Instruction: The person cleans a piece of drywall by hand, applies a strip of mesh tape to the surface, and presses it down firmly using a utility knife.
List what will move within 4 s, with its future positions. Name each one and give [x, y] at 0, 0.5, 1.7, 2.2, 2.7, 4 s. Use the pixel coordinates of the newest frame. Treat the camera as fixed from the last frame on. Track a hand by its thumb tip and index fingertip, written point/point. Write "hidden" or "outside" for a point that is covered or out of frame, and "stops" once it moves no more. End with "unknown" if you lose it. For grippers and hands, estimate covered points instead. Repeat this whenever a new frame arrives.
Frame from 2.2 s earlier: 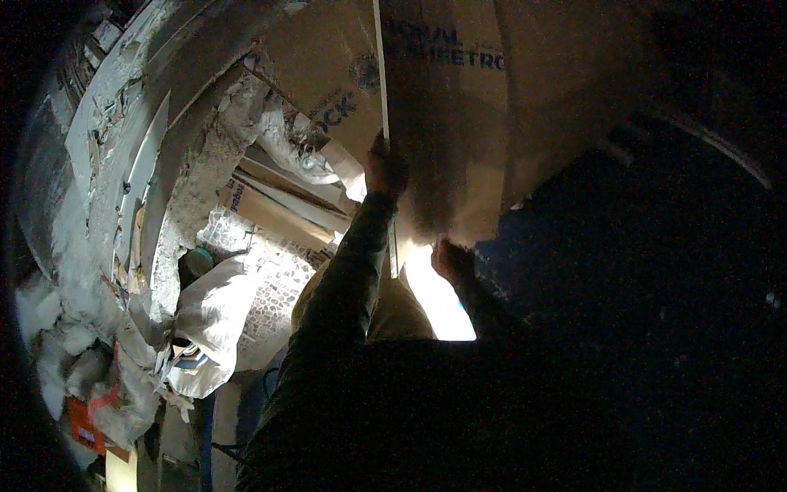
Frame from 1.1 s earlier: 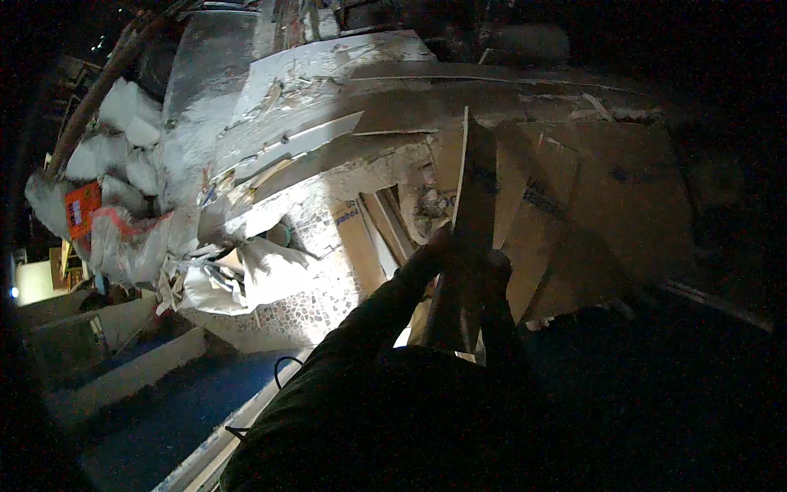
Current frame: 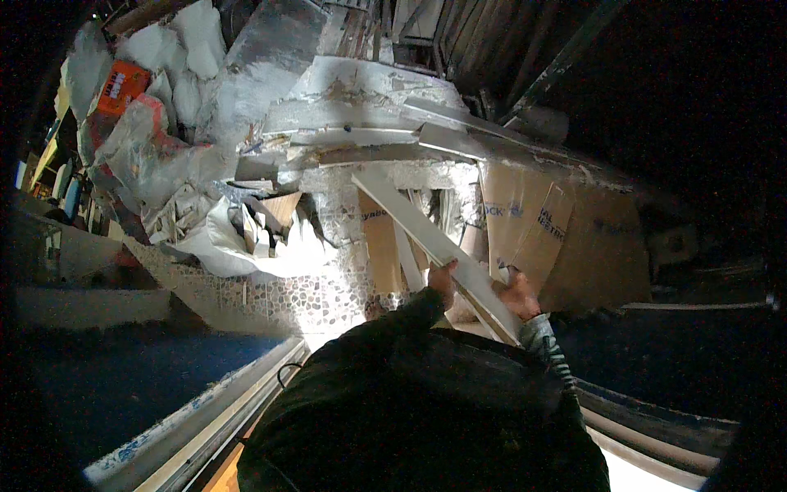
narrow white drywall strip: [437, 252] [418, 286] [373, 239] stops
left hand: [452, 262]/[450, 254] [362, 307]/[363, 303] [362, 415]/[355, 412] [339, 383]/[331, 380] [339, 293]/[337, 288] [492, 272]/[484, 281]
right hand: [492, 282]/[500, 271] [460, 308]/[468, 305] [383, 245]/[390, 243] [430, 322]/[429, 308] [509, 320]/[508, 316] [494, 285]/[494, 280]

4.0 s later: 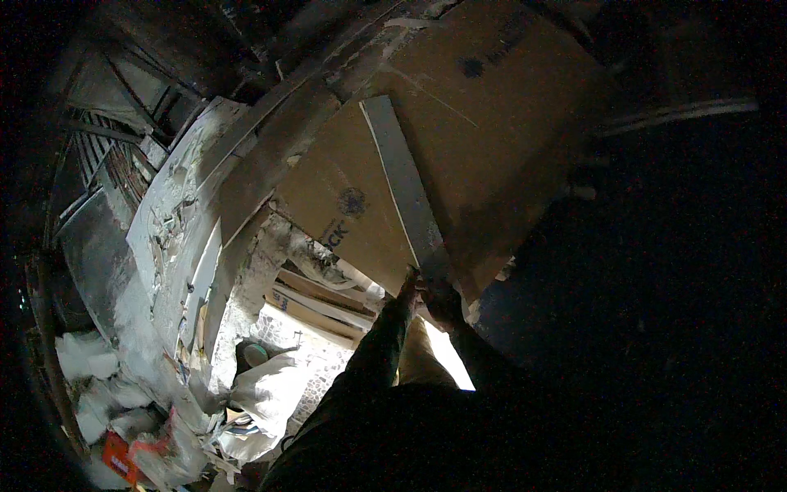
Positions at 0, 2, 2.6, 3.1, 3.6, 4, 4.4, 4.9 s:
tapered drywall offcut with blue lettering: [407, 194] [321, 402] [328, 327] [298, 330] stops
large brown drywall sheet: [449, 154] [449, 154] [449, 154] [449, 154] [449, 154] [449, 154] [453, 157] [442, 179]
utility knife: hidden [493, 354] [566, 351] [482, 375] [471, 367] hidden hidden hidden
strip of white mesh tape: hidden [478, 355] [555, 354] [481, 381] [466, 372] hidden hidden hidden
left hand: [415, 270]/[420, 274] [330, 404]/[332, 404] [336, 333]/[315, 340] [354, 380]/[351, 374] [339, 357]/[337, 349] [358, 322]/[356, 312] [392, 270]/[389, 269] [392, 267]/[390, 265]
right hand: [426, 294]/[422, 286] [489, 359]/[486, 355] [549, 353]/[551, 344] [472, 382]/[478, 375] [459, 371]/[468, 363] [485, 327]/[471, 330] [472, 364]/[473, 370] [498, 342]/[496, 340]

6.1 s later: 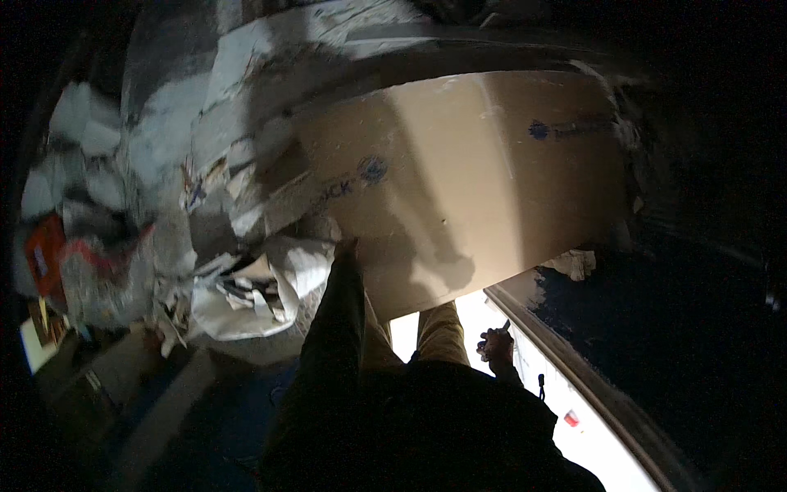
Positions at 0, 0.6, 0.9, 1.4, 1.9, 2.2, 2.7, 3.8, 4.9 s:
large brown drywall sheet: [473, 184] [442, 173] [414, 168] [374, 198] [375, 179] [382, 179] [387, 168] [384, 158] [384, 158]
utility knife: [502, 332] [498, 306] [476, 307] [414, 322] [390, 299] [406, 300] [412, 297] [406, 354] [326, 366]
strip of white mesh tape: [484, 347] [483, 313] [464, 312] [401, 331] [373, 307] [391, 310] [404, 315] [407, 366] [334, 371]
left hand: [362, 239]/[354, 240] [338, 225]/[336, 237] [296, 232]/[296, 238] [229, 260]/[227, 263] [254, 303]/[250, 299] [269, 298]/[261, 295] [273, 292]/[261, 289] [392, 350]/[393, 335] [317, 358]/[314, 350]
right hand: [486, 334]/[486, 336] [495, 299]/[488, 300] [475, 297]/[467, 298] [403, 314]/[400, 313] [389, 293]/[387, 289] [405, 292]/[398, 295] [403, 292]/[403, 297] [421, 369]/[397, 356] [331, 391]/[341, 366]

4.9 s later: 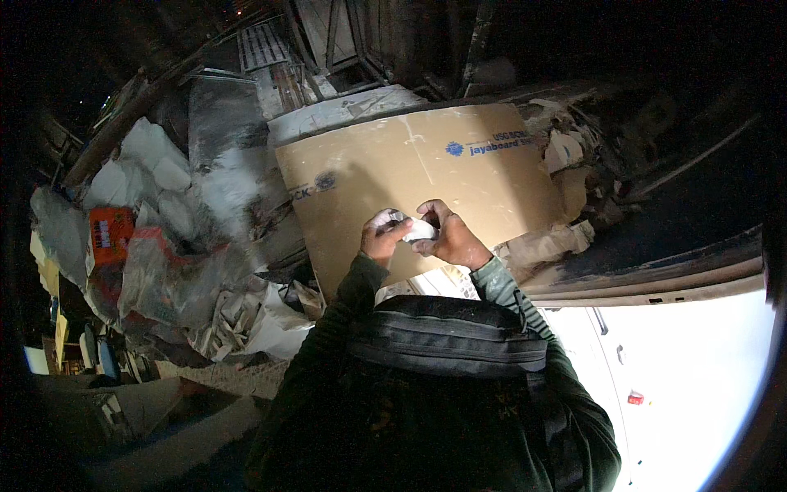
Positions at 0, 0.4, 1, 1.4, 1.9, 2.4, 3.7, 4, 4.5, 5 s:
utility knife: [414, 226] [423, 234] [417, 211] [412, 225] [384, 229] [370, 234] [383, 233] [362, 241] [312, 249] [312, 254]
strip of white mesh tape: [419, 230] [429, 242] [427, 215] [424, 222] [399, 228] [382, 232] [392, 233] [368, 237] [317, 248] [314, 260]
left hand: [408, 223]/[405, 223] [419, 238]/[419, 230] [404, 216]/[403, 210] [400, 230]/[402, 226] [387, 245]/[378, 228] [371, 247]/[359, 233] [382, 245]/[376, 232] [359, 253]/[351, 237] [308, 261]/[306, 250] [306, 266]/[302, 255]
right hand: [419, 246]/[425, 218] [437, 248]/[434, 217] [432, 220]/[441, 172] [420, 243]/[418, 227] [399, 240]/[395, 232] [384, 241]/[375, 234] [388, 242]/[387, 234] [368, 247]/[364, 246] [315, 252]/[320, 259] [311, 258]/[313, 269]

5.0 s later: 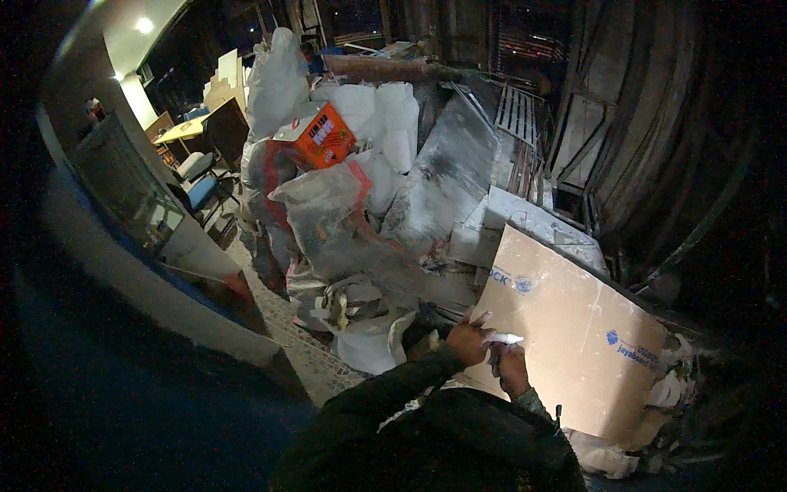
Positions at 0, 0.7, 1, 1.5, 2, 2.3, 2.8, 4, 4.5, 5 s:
utility knife: [502, 339] [519, 335] [519, 338] [527, 342] [530, 347] [540, 340] [536, 338] [511, 335] [531, 329] [547, 324]
strip of white mesh tape: [499, 344] [519, 343] [523, 346] [521, 343] [521, 336] [530, 332] [535, 341] [534, 337] [530, 312] [529, 329]
left hand: [488, 342]/[492, 332] [511, 343]/[509, 329] [512, 350]/[517, 335] [510, 354]/[506, 344] [513, 340]/[508, 333] [518, 340]/[511, 328] [523, 350]/[528, 330] [520, 347]/[518, 336] [521, 331]/[517, 317] [528, 335]/[525, 325]
right hand: [501, 342]/[492, 349] [522, 341]/[518, 350] [524, 349]/[516, 349] [529, 353]/[524, 343] [526, 356]/[528, 358] [539, 346]/[539, 347] [556, 335]/[550, 322] [557, 324]/[559, 310] [533, 334]/[530, 334] [550, 326]/[543, 325]

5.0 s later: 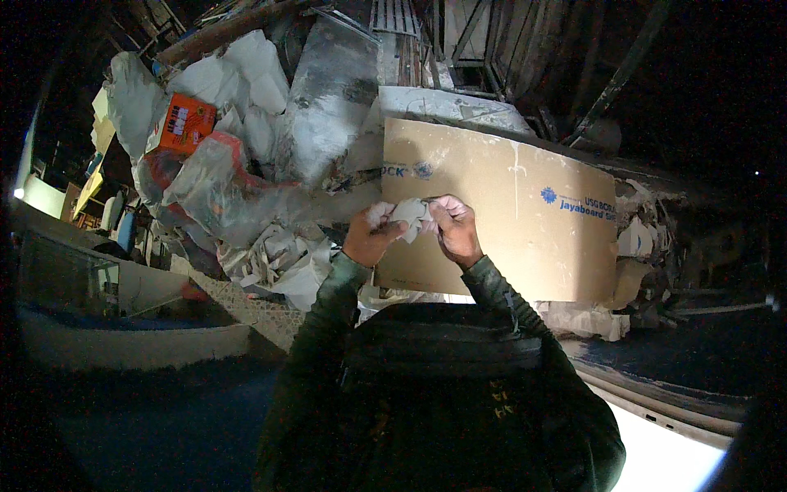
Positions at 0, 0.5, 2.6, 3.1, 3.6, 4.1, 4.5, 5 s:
utility knife: [430, 205] [432, 230] [478, 287] [426, 291] [375, 302] [399, 293] [417, 286] [414, 262]
strip of white mesh tape: [409, 218] [406, 220] [476, 296] [408, 307] [359, 316] [349, 279] [343, 253] [362, 214]
left hand: [405, 226]/[403, 215] [406, 226]/[397, 217] [476, 291]/[476, 292] [423, 284]/[417, 291] [372, 300]/[372, 302] [356, 309]/[355, 315] [349, 253]/[350, 255] [370, 220]/[364, 209]
right hand: [435, 206]/[427, 207] [423, 231]/[421, 229] [481, 285]/[477, 281] [425, 291]/[427, 287] [368, 303]/[373, 303] [350, 312]/[354, 310] [415, 281]/[413, 290] [414, 257]/[412, 266]

